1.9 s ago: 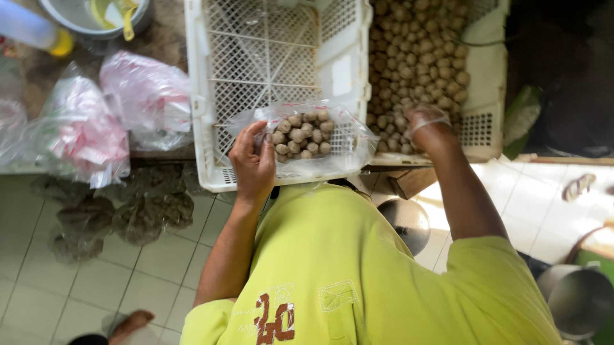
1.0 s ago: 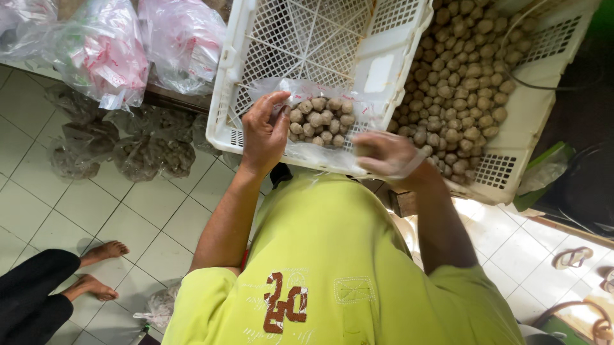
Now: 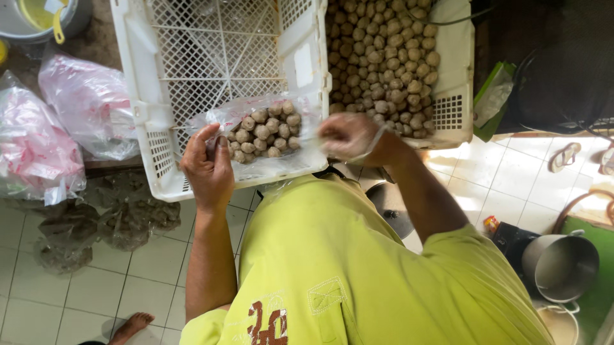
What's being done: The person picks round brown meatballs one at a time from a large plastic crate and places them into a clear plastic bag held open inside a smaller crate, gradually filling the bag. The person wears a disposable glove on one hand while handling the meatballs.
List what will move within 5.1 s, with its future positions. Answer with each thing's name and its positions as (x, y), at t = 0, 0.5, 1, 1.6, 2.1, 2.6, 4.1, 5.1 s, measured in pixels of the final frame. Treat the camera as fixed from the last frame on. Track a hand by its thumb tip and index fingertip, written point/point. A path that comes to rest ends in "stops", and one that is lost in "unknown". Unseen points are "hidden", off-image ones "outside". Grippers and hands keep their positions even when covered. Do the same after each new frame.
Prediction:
right hand: (325, 146)/(318, 136) (362, 107)/(360, 90) (333, 145)/(325, 133) (337, 115)/(330, 102) (341, 114)/(338, 111) (349, 105)/(345, 96) (353, 92)/(348, 83) (355, 105)/(354, 96)

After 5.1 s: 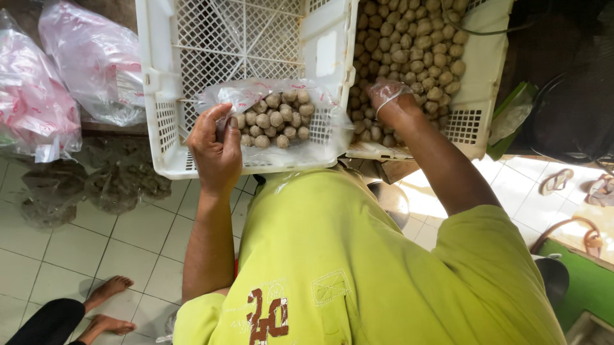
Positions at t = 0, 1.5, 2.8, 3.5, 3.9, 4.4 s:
right hand: (371, 102)/(371, 93) (395, 89)/(397, 83) (346, 116)/(333, 101) (375, 107)/(370, 99) (371, 67)/(370, 62) (388, 72)/(392, 60)

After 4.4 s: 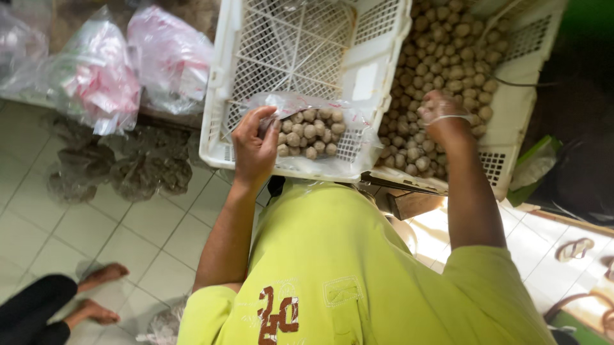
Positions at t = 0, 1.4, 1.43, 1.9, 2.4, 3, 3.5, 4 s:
round brown meatball: hidden hidden hidden hidden hidden (392, 152) (413, 134) hidden
left hand: (275, 123)/(274, 109) (269, 121)/(266, 97) (269, 120)/(266, 97) (276, 126)/(274, 105) (277, 130)/(274, 113) (274, 121)/(271, 108) (276, 120)/(274, 105) (271, 125)/(270, 114)
right hand: (419, 110)/(424, 100) (408, 151)/(399, 149) (400, 154)/(392, 154) (313, 147)/(308, 128) (452, 134)/(455, 131) (388, 157)/(383, 145) (406, 129)/(401, 121) (434, 118)/(435, 115)

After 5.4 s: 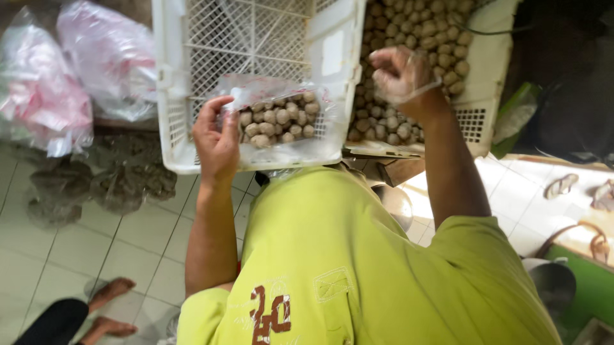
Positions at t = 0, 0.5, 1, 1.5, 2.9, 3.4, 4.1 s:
right hand: (373, 80)/(372, 65) (378, 105)/(377, 90) (369, 102)/(367, 86) (400, 129)/(392, 112) (363, 115)/(352, 98) (367, 127)/(364, 120) (391, 102)/(393, 100)

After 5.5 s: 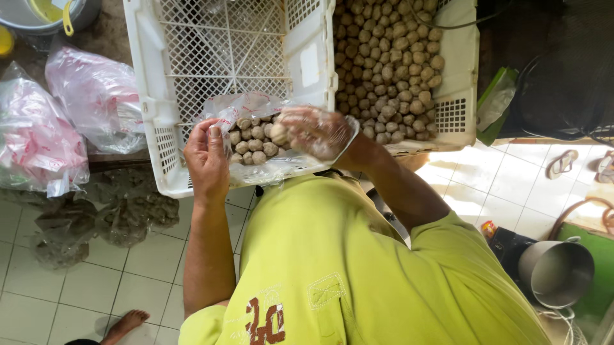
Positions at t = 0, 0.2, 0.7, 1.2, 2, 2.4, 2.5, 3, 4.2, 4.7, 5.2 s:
right hand: (304, 133)/(302, 126) (364, 70)/(365, 69) (328, 123)/(319, 108) (386, 120)/(378, 116) (334, 125)/(333, 113) (335, 117)/(328, 108) (315, 136)/(303, 120) (334, 119)/(338, 113) (399, 115)/(397, 103) (402, 114)/(399, 104) (356, 126)/(351, 112)

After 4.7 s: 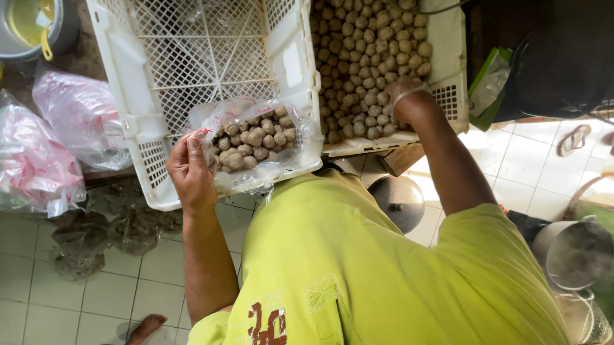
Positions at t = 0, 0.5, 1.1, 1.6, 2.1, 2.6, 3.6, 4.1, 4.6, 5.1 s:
left hand: (193, 141)/(201, 132) (193, 139)/(203, 130) (195, 138)/(205, 130) (198, 140)/(207, 132) (200, 139)/(210, 131) (198, 141)/(207, 132) (196, 141)/(206, 132) (199, 138)/(210, 129) stops
right hand: (393, 104)/(389, 94) (343, 122)/(337, 108) (355, 106)/(350, 102) (338, 91)/(333, 81) (361, 104)/(356, 85) (395, 83)/(393, 75) (359, 75)/(360, 71) (397, 92)/(385, 76) (303, 146)/(287, 127) (400, 81)/(398, 75)

